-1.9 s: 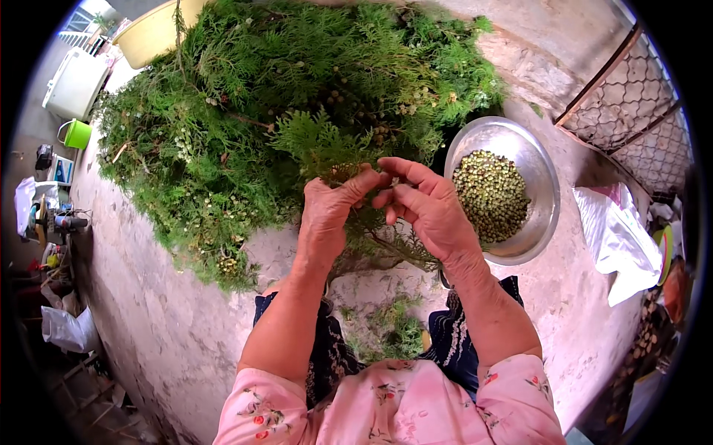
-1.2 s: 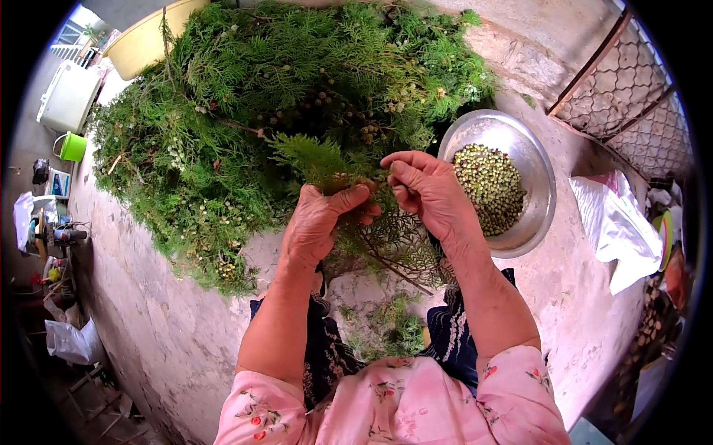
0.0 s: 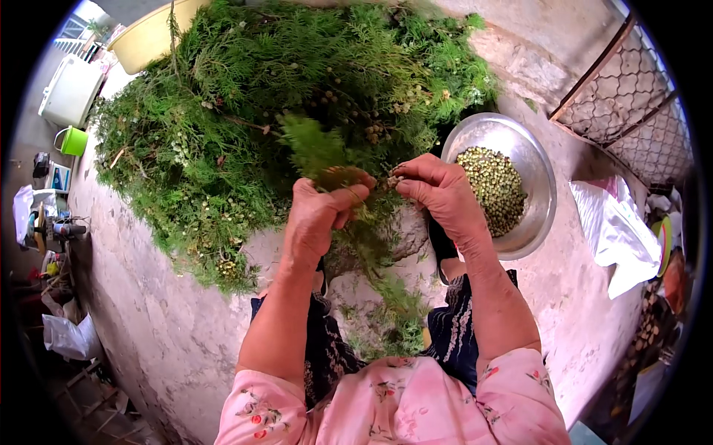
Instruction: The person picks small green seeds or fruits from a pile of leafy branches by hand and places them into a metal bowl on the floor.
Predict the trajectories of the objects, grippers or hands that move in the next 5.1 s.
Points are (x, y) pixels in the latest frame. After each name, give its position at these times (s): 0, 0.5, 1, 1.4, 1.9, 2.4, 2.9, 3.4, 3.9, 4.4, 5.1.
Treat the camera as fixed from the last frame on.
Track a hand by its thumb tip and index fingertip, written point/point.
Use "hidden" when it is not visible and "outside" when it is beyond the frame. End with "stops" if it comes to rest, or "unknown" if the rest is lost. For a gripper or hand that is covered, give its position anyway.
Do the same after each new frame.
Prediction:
leafy cypress branch with long brown stem: (348, 200) (352, 210) (319, 229) (314, 236) (331, 216) (333, 209) (339, 211) (339, 211) (351, 210) (345, 210) (317, 214)
left hand: (358, 182)/(360, 177) (373, 194)/(372, 188) (281, 176)/(292, 180) (238, 194)/(257, 212) (296, 185)/(304, 188) (316, 183)/(317, 172) (359, 199)/(358, 182) (365, 202)/(366, 189) (378, 202)/(377, 201) (377, 212)/(373, 202) (254, 171)/(265, 162)
right hand: (400, 189)/(395, 177) (375, 194)/(379, 188) (492, 157)/(495, 144) (421, 175)/(421, 163) (378, 192)/(374, 193) (361, 217)/(366, 217) (367, 196)/(369, 179) (377, 190)/(369, 186) (378, 188)/(375, 179) (389, 193)/(383, 196) (436, 181)/(429, 171)

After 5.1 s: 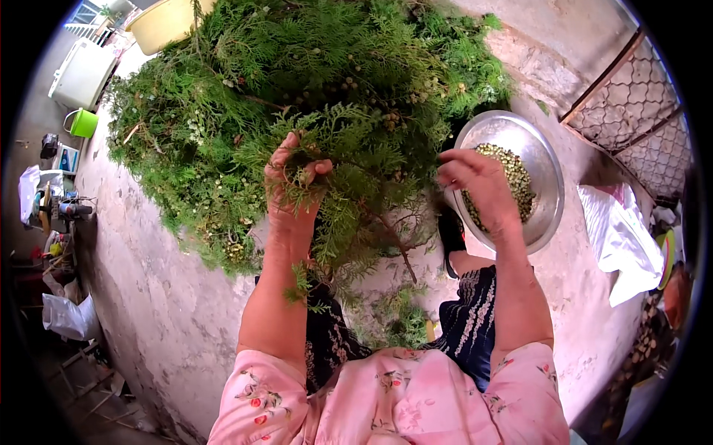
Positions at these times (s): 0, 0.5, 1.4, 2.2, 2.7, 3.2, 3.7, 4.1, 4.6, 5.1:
leafy cypress branch with long brown stem: (340, 189) (345, 178) (574, 341) (521, 414) hidden hidden hidden hidden hidden hidden
leafy cypress sprig with green cones: (236, 89) (236, 89) (236, 89) (236, 89) (236, 89) (236, 89) (240, 87) (249, 88) (306, 146) (351, 146)
left hand: (280, 143)/(292, 135) (336, 142)/(349, 140) (379, 197)/(375, 185) (373, 200)/(375, 189) (240, 188)/(248, 189) (243, 154)/(248, 154) (242, 158)/(247, 156) (255, 152)/(259, 149) (329, 130)/(353, 128) (385, 159)/(385, 151)
right hand: (456, 166)/(449, 157) (368, 215)/(382, 173) (580, 366)/(591, 350) (545, 398)/(553, 393) (504, 256)/(504, 242) (381, 186)/(376, 179) (280, 105)/(284, 100) (348, 102)/(351, 106) (390, 206)/(379, 205) (426, 152)/(418, 143)

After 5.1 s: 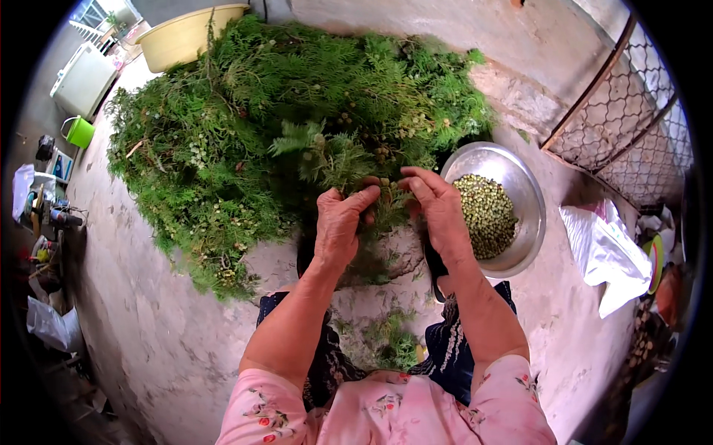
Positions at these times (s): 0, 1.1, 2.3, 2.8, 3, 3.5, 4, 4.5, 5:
leafy cypress sprig with green cones: (348, 176) (417, 179) (423, 188) (414, 192) (414, 194) (410, 195) (418, 197) (428, 196) (429, 195)
left hand: (375, 189)/(374, 182) (423, 218)/(419, 212) (420, 208)/(413, 190) (421, 212)/(414, 197) (419, 212)/(414, 199) (417, 208)/(413, 198) (409, 201)/(411, 198) (412, 206)/(416, 201) (412, 208)/(415, 202)
right hand: (411, 182)/(403, 174) (466, 188)/(464, 177) (424, 216)/(420, 216) (422, 205)/(420, 204) (429, 201)/(423, 207) (422, 202)/(416, 199) (426, 202)/(424, 199) (447, 189)/(440, 181) (457, 181)/(453, 179)

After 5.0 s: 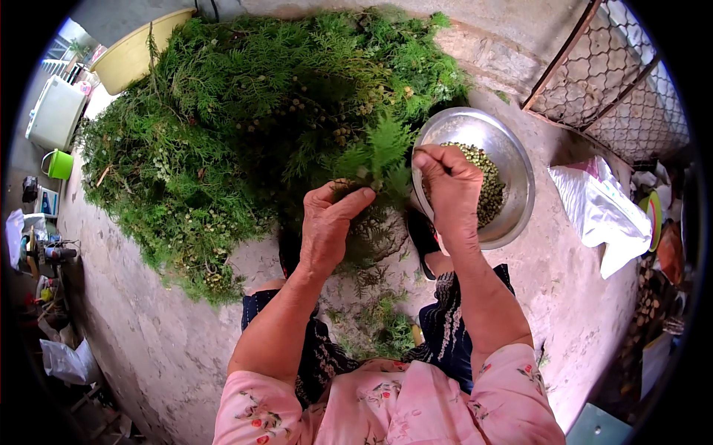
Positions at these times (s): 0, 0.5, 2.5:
leafy cypress sprig with green cones: (372, 181) (370, 181) (332, 184)
left hand: (370, 193)/(374, 185) (370, 188)/(375, 183) (314, 178)/(338, 167)
right hand: (420, 155)/(415, 153) (386, 185)/(381, 175) (479, 144)/(478, 145)

